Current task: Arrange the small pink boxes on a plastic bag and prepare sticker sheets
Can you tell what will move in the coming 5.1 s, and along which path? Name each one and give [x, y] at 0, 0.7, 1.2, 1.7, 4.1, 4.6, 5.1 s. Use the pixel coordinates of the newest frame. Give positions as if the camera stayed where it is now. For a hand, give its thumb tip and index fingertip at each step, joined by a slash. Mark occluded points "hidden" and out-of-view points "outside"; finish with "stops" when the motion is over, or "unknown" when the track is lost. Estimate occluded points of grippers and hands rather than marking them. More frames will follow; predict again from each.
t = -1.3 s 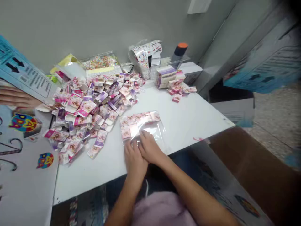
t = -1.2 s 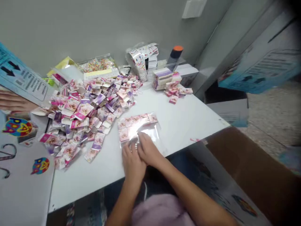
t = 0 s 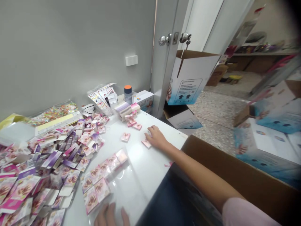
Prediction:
small pink box: [147, 143] [149, 145] [155, 141] [149, 133] hidden [161, 154] [165, 159]
small pink box: [126, 137] [126, 137] [126, 137] [123, 135] [155, 195] [157, 198] [164, 171]
right hand: [146, 133]/[147, 130] [156, 146]/[152, 140] [156, 141]/[156, 135] [149, 135]/[148, 126] [155, 171]/[147, 159] [161, 161]/[158, 146] [166, 169]/[160, 155]

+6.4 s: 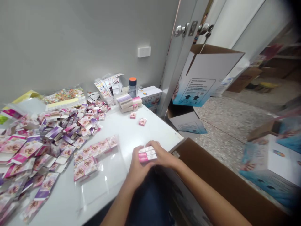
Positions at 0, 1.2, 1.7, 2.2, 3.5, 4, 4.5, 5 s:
clear plastic bag of pink boxes: [98, 165] [96, 170] [94, 167] [95, 165] [92, 161] [92, 160] [92, 159] [91, 162]
small pink box: [151, 153] [117, 185] [115, 158] [113, 153] [107, 156] stops
small pink box: [142, 156] [110, 188] [107, 164] [105, 161] [97, 161] stops
pair of small pink boxes: [139, 119] [139, 119] [139, 119] [139, 119] [139, 119] [132, 117] [131, 118] [141, 123]
left hand: [152, 163]/[143, 149] [98, 210]/[93, 191] [102, 197]/[91, 181] [109, 199]/[111, 185] [108, 173]/[105, 166] unknown
right hand: [150, 163]/[147, 149] [106, 192]/[110, 184] [106, 163]/[106, 165] [107, 155]/[109, 153] [137, 110]/[136, 105] [131, 115]/[132, 113] [130, 121]/[129, 119] [140, 127]/[139, 122]

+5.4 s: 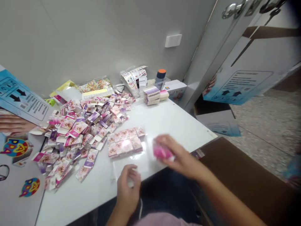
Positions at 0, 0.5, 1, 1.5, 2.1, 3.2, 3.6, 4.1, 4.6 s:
pair of small pink boxes: [162, 151] [136, 195] [144, 158] [142, 153] [142, 150] [146, 147] [146, 147] [149, 144] [150, 143]
left hand: [137, 171]/[137, 165] [129, 176]/[136, 171] [142, 168]/[148, 158] [144, 166]/[145, 154] [146, 167]/[143, 152] [149, 168]/[154, 162] [152, 160]/[155, 152] [150, 147]/[148, 135] [152, 150]/[154, 147]
right hand: [161, 156]/[155, 140] [140, 201]/[136, 184] [151, 161]/[143, 149] [148, 156]/[141, 147] [146, 155]/[141, 146] [155, 159]/[155, 155] [156, 162]/[156, 169] stops

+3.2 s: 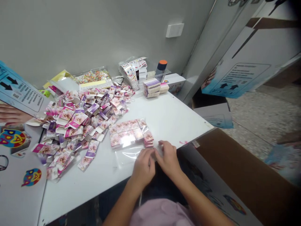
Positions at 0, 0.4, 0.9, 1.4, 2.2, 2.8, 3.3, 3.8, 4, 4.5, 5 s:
clear plastic bag of pink boxes: [131, 138] [129, 136] [127, 137] [128, 136] [132, 130] [136, 132] [134, 132] [134, 131] [134, 131] [137, 128] [140, 134]
pair of small pink boxes: [148, 139] [148, 139] [151, 133] [152, 133] [152, 133] [152, 129] [151, 128] [151, 128] [151, 128] [151, 128] hidden
thin adhesive backing strip: hidden hidden hidden hidden hidden hidden hidden [136, 152] [137, 154] [189, 173] hidden
left hand: [150, 156]/[155, 151] [153, 149]/[155, 142] [151, 137]/[149, 125] [152, 140]/[154, 137] [155, 135]/[156, 123] [149, 134]/[149, 123] [139, 144]/[145, 142] [141, 143]/[146, 140] [143, 145]/[146, 139] [146, 144]/[147, 138] [121, 156]/[129, 149]
right hand: [156, 148]/[156, 145] [156, 151]/[156, 158] [158, 150]/[157, 156] [159, 151]/[158, 157] [163, 145]/[162, 150] [143, 158]/[139, 156] [138, 156]/[134, 153] [140, 157]/[137, 158] [142, 160]/[137, 158] [197, 182]/[190, 183] [192, 168]/[194, 174]

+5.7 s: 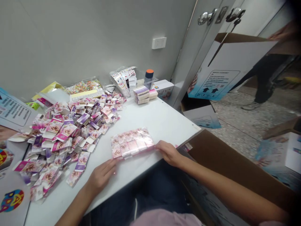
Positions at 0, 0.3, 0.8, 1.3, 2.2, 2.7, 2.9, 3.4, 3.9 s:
clear plastic bag of pink boxes: [133, 144] [132, 151] [129, 152] [130, 152] [129, 151] [128, 150] [129, 146] [131, 160] [133, 140]
left hand: [112, 171]/[118, 169] [110, 175]/[116, 177] [103, 174]/[111, 176] [106, 165]/[110, 176] [109, 160]/[107, 172] [103, 160]/[99, 154] [125, 165]/[128, 153] [120, 178]/[106, 166] [122, 150]/[118, 146]
right hand: [159, 150]/[155, 153] [161, 148]/[158, 156] [158, 148]/[156, 156] [155, 144]/[157, 154] [151, 142]/[151, 148] [154, 142]/[149, 133] [129, 160]/[122, 150] [151, 157]/[158, 145] [144, 138]/[149, 131]

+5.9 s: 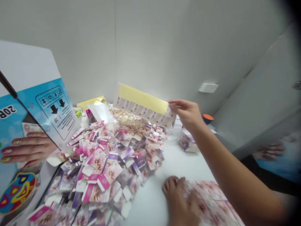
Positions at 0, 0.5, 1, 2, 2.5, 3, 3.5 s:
clear plastic bag of pink boxes: [212, 202] [215, 206] [219, 209] [219, 209] [219, 209] [210, 203] [211, 197]
yellow sticker sheet: [145, 105] outside outside outside outside outside outside
small white sticker label: hidden hidden hidden outside outside [215, 205] [222, 204]
left hand: [192, 193]/[186, 180] [165, 221]/[180, 193] outside outside outside outside/[216, 203] outside/[231, 217]

